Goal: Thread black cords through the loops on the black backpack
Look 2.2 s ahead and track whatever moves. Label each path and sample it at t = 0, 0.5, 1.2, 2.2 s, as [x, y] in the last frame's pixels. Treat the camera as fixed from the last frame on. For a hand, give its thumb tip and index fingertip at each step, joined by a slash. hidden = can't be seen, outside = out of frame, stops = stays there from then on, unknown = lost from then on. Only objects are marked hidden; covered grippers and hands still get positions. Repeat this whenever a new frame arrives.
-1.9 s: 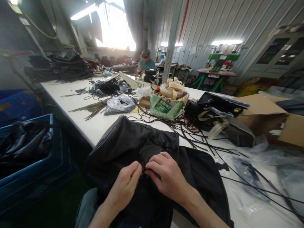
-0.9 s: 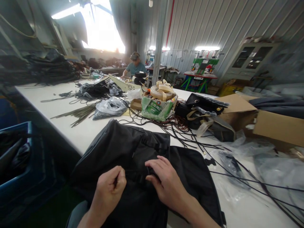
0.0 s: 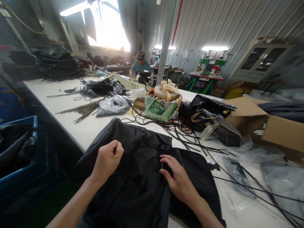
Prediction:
black cord: [140, 156] [141, 156] [130, 161] [145, 159]
left hand: [119, 144]/[114, 155] [121, 141]/[115, 151] [128, 156]/[123, 167] [135, 150]/[138, 150]
right hand: [162, 169]/[159, 163] [162, 170]/[159, 163] [133, 163]/[130, 165] [160, 174]/[156, 153]

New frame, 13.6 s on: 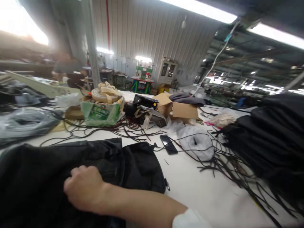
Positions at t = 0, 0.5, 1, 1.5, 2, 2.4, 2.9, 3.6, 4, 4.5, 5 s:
black cord: hidden [90, 173] [99, 170] [104, 171] [101, 173] stops
small black cord lock: hidden hidden [90, 175] [95, 173] [96, 174] [97, 174] stops
right hand: [72, 195]/[77, 189] [94, 177]/[91, 177] [108, 177]/[106, 176] [107, 173]/[101, 172] [103, 176]/[98, 176] [104, 175]/[100, 176] [103, 176]/[101, 178] [103, 176]/[100, 179] [104, 176]/[99, 175] [106, 174]/[101, 175] [104, 176]/[99, 174]

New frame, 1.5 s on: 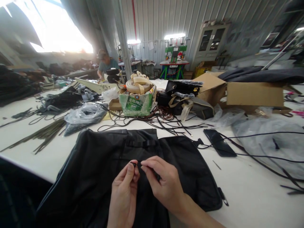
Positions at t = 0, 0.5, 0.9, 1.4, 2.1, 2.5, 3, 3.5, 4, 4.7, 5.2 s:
black cord: [143, 165] [140, 166] [140, 166] [140, 167] [140, 167] [139, 167] [140, 167] [140, 166] [147, 166] [144, 168] [140, 171]
thin metal needle: [217, 165] [217, 165] [217, 165] [217, 165] [217, 165] [217, 165] [217, 165] [217, 165] [217, 165] [144, 165] [136, 171]
left hand: [135, 165]/[135, 162] [135, 165]/[137, 162] [136, 166]/[137, 163] [137, 167]/[138, 164] [140, 167]/[142, 165] [139, 167]/[141, 168] [139, 166]/[142, 165] [138, 166]/[141, 164] [141, 169]/[140, 164] [137, 165]/[140, 164] [135, 166]/[139, 164]
right hand: [145, 168]/[140, 166] [142, 169]/[138, 169] [142, 169]/[139, 169] [142, 169]/[140, 171] [142, 168]/[139, 171] [142, 169]/[138, 167] [145, 168]/[140, 168] [143, 169]/[138, 167] [224, 163]/[224, 166] [156, 167]/[149, 166] [145, 173]/[139, 174]

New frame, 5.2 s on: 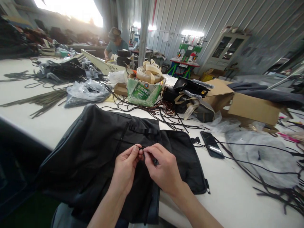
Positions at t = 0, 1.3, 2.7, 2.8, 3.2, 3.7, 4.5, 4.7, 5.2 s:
left hand: [140, 146]/[142, 146] [140, 147]/[141, 147] [144, 151]/[145, 151] [145, 151]/[147, 152] [146, 153]/[149, 158] [144, 153]/[145, 149] [146, 155]/[151, 155] [146, 153]/[150, 154] [144, 154]/[148, 153]
right hand: [148, 154]/[142, 154] [145, 151]/[140, 155] [149, 155]/[145, 153] [150, 154]/[147, 153] [149, 156]/[144, 154] [148, 155]/[143, 154] [150, 156]/[147, 151] [149, 155]/[148, 148] [149, 156]/[145, 150]

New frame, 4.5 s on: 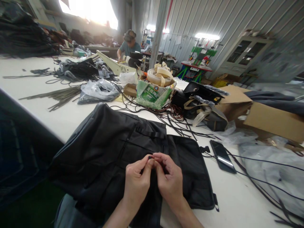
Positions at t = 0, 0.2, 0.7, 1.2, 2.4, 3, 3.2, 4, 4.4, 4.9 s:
black cord: [149, 154] [148, 152] [148, 154] [150, 155] [153, 160] [153, 160] [156, 158] [152, 158] [154, 158] [158, 154]
small black cord lock: [151, 156] [151, 155] [150, 156] [152, 157] [156, 161] [155, 160] [161, 156] [160, 157] [159, 157] hidden
thin metal needle: hidden hidden hidden hidden hidden [153, 164] [152, 162] [150, 143] [149, 145] [151, 141]
left hand: [152, 160]/[157, 160] [152, 158]/[156, 159] [150, 159]/[154, 158] [148, 161]/[154, 155] [148, 163]/[152, 167] [147, 164]/[151, 169] [145, 165]/[148, 170] [147, 149]/[150, 153] [147, 150]/[151, 153] [151, 145]/[153, 151]
right hand: [155, 161]/[153, 156] [155, 160]/[154, 153] [154, 162]/[151, 155] [158, 160]/[154, 159] [157, 158]/[155, 162] [159, 155]/[158, 161] [164, 152]/[161, 156] [154, 157]/[152, 162] [162, 152]/[158, 157] [173, 150]/[167, 153]

